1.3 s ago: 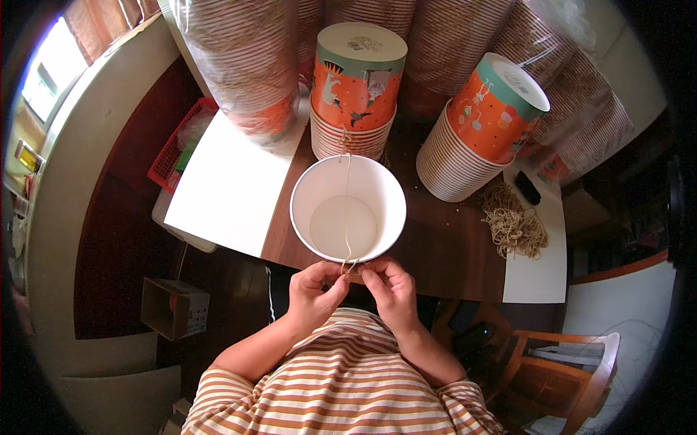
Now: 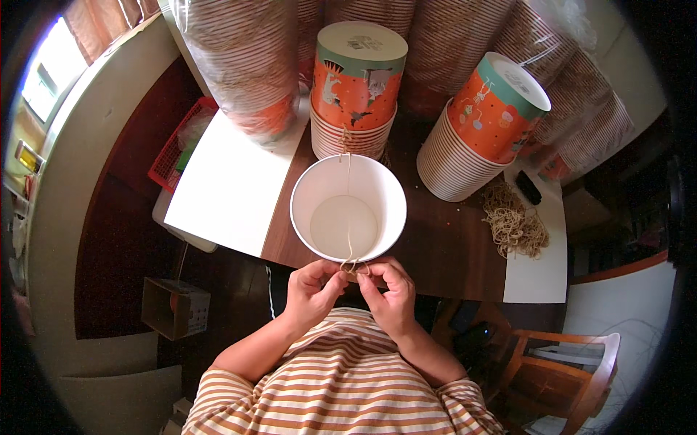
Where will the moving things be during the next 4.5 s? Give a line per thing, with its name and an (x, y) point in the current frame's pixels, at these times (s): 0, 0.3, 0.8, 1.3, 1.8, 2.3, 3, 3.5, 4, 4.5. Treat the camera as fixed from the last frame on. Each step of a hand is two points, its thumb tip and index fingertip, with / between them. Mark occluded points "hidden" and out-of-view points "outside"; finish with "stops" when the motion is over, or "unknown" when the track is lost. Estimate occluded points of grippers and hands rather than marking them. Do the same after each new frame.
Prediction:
tan twine handle: (351, 246) (350, 245) (347, 244) (345, 244) (345, 244) (345, 244) (341, 244) (342, 246) (335, 247) (327, 244)
left hand: (343, 272)/(347, 273) (347, 271)/(349, 273) (343, 268)/(346, 271) (342, 269)/(346, 271) (342, 273)/(347, 272) (344, 273)/(347, 275) (338, 278)/(346, 284) (340, 283)/(340, 290) (329, 274)/(332, 282) (348, 283)/(348, 271)
right hand: (362, 276)/(363, 272) (361, 276)/(363, 271) (364, 274)/(364, 268) (365, 273)/(366, 268) (360, 272)/(356, 267) (359, 273)/(357, 269) (359, 280)/(352, 273) (350, 282)/(348, 277) (362, 273)/(361, 270) (360, 266)/(355, 264)

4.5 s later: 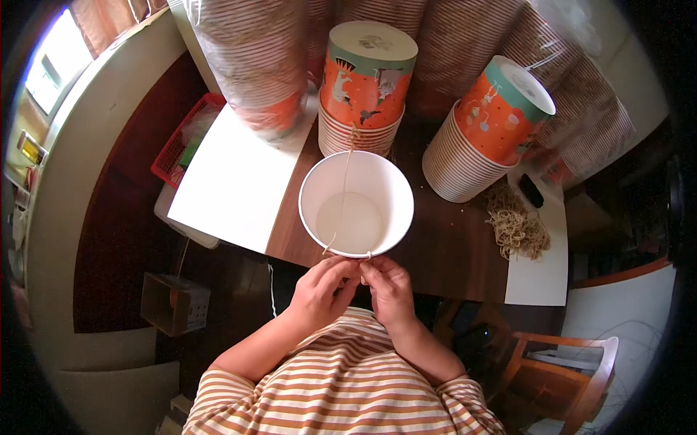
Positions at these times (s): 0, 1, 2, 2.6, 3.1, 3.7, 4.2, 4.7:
orange paper bucket with white interior: (356, 206) (358, 206) (362, 199) (365, 244) (382, 208) (389, 164) (423, 174) (399, 194)
tan twine handle: (332, 241) (332, 243) (329, 241) (310, 272) (361, 224) hidden hidden (334, 164)
left hand: (352, 281)/(353, 269) (349, 282)/(355, 276) (335, 273)/(332, 263) (326, 205)/(331, 188) (344, 240)/(335, 185) (384, 255)/(391, 241) (320, 184)/(329, 175) (342, 170)/(342, 172)
right hand: (365, 264)/(360, 262) (362, 262)/(358, 264) (384, 258)/(383, 256) (420, 221)/(402, 213) (437, 234)/(438, 224) (434, 226)/(438, 223) (455, 232)/(445, 209) (450, 249)/(453, 229)

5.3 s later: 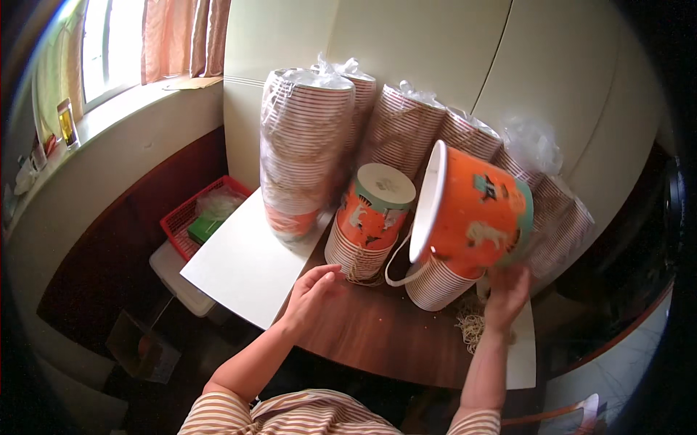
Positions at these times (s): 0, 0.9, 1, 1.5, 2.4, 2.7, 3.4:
orange paper bucket with white interior: (470, 210) (377, 199) stops
tan twine handle: (390, 277) hidden hidden hidden (365, 257) (385, 257) hidden
left hand: (330, 274)/(338, 265) (353, 259)/(338, 231) (353, 261)/(338, 232) (353, 261)/(337, 234) (352, 263)/(336, 235) (351, 262)/(335, 234) (331, 252)/(318, 232)
right hand: (496, 267)/(499, 259) (405, 198)/(405, 187) (404, 200)/(403, 189) (405, 209)/(401, 194) (366, 268)/(373, 269) (394, 271)/(401, 263) (432, 252)/(434, 242)

